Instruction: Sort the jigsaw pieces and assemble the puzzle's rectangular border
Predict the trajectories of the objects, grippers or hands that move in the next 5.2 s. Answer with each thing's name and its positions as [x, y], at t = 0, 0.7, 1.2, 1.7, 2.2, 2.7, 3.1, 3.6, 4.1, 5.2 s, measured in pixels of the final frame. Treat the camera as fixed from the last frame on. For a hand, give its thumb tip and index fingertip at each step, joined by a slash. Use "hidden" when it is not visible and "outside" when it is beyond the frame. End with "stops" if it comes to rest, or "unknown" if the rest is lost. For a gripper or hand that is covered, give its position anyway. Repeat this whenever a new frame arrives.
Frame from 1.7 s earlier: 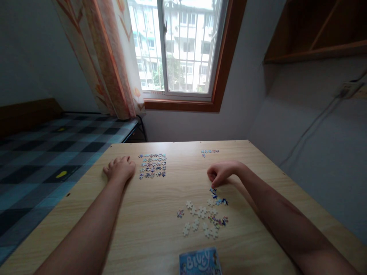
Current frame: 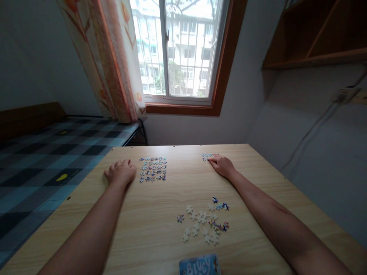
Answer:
dark blue jigsaw piece: [215, 200] [215, 200] [216, 199] [215, 199] [214, 168] [213, 162] [212, 159] [211, 159] hidden [212, 159]
dark patterned jigsaw piece: [227, 208] [227, 208] [227, 208] [227, 208] [227, 208] [227, 208] [227, 208] [227, 208] [227, 208] [219, 168]
right hand: [210, 161]/[208, 161] [211, 161]/[208, 159] [215, 196]/[216, 191] [217, 196]/[221, 189] [215, 167]/[216, 165] [215, 162]/[214, 163] [214, 159]/[212, 159] [214, 159]/[211, 158] [209, 168]/[206, 167] [220, 167]/[218, 169]

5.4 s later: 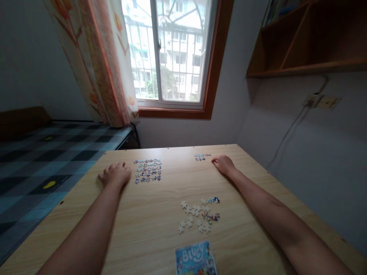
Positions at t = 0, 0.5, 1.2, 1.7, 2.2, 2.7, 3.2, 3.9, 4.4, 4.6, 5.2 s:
blue and white jigsaw piece: [216, 199] [216, 199] [216, 199] [216, 199] [217, 193] [213, 174] [215, 167] [213, 159] stops
right hand: [214, 162]/[211, 162] [211, 159]/[209, 159] [212, 158]/[210, 157] [214, 197]/[216, 191] [217, 196]/[218, 190] [220, 172]/[217, 171] [219, 169]/[216, 168] [214, 160]/[212, 158] [213, 161]/[211, 158] [213, 161]/[211, 158] [212, 192]/[214, 188]

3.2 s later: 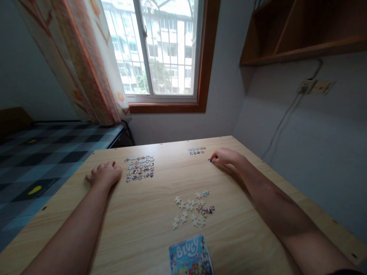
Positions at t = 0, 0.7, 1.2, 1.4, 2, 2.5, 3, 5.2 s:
blue and white jigsaw piece: [210, 160] [207, 152] stops
sky blue jigsaw piece: [206, 193] [206, 193] [206, 193] [206, 193] [206, 193] [205, 173] [193, 158] [193, 158]
right hand: [214, 162]/[210, 162] [209, 154]/[207, 152] [208, 154]/[205, 152] [208, 154]/[205, 152] [207, 186]/[208, 182] [208, 173]/[206, 171] [201, 159]/[199, 158] [203, 195]/[202, 192]

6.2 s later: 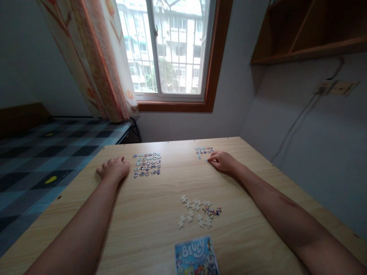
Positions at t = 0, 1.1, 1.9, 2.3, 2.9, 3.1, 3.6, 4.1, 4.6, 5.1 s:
white-backed jigsaw piece: [183, 199] [183, 199] [184, 196] [196, 170] [210, 160] [209, 159] stops
right hand: [210, 161]/[207, 163] [206, 159]/[202, 158] [186, 199]/[181, 199] [194, 169]/[194, 170] [211, 160]/[211, 161] [213, 158]/[211, 159] [211, 160]/[207, 159] [210, 158]/[207, 155] stops

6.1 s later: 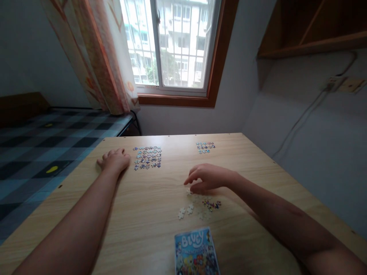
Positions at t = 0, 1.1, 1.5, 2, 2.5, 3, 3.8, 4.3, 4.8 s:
white-backed jigsaw piece: [189, 192] [219, 153] [217, 154] [215, 151] [212, 151] stops
multicoloured jigsaw piece: [218, 204] [218, 204] [218, 204] [218, 204] [218, 204] [218, 204] [232, 187] [218, 151] [215, 150]
right hand: [192, 187]/[185, 185] [216, 155]/[214, 157] [217, 155]/[216, 156] [216, 152]/[213, 152] [218, 149]/[214, 144] [218, 178]/[208, 174] [232, 187]/[232, 188] [220, 151]/[217, 151] [218, 151]/[215, 150]

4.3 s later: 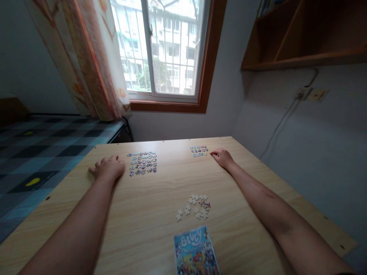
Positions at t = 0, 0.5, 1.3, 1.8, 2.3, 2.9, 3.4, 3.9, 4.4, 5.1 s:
white-backed jigsaw piece: [193, 197] [193, 197] [193, 197] [192, 196] [198, 179] [201, 167] [200, 172] stops
white-backed jigsaw piece: hidden hidden [196, 201] [196, 201] [196, 201] [196, 201] [196, 201] [196, 201] [196, 196] [193, 173]
right hand: [213, 154]/[210, 155] [211, 155]/[209, 154] [204, 161]/[203, 162] [196, 198]/[189, 198] [195, 187]/[194, 185] [200, 168]/[199, 169] [205, 193]/[201, 190] [209, 205]/[210, 195] [198, 197]/[204, 194] [199, 162]/[199, 164]

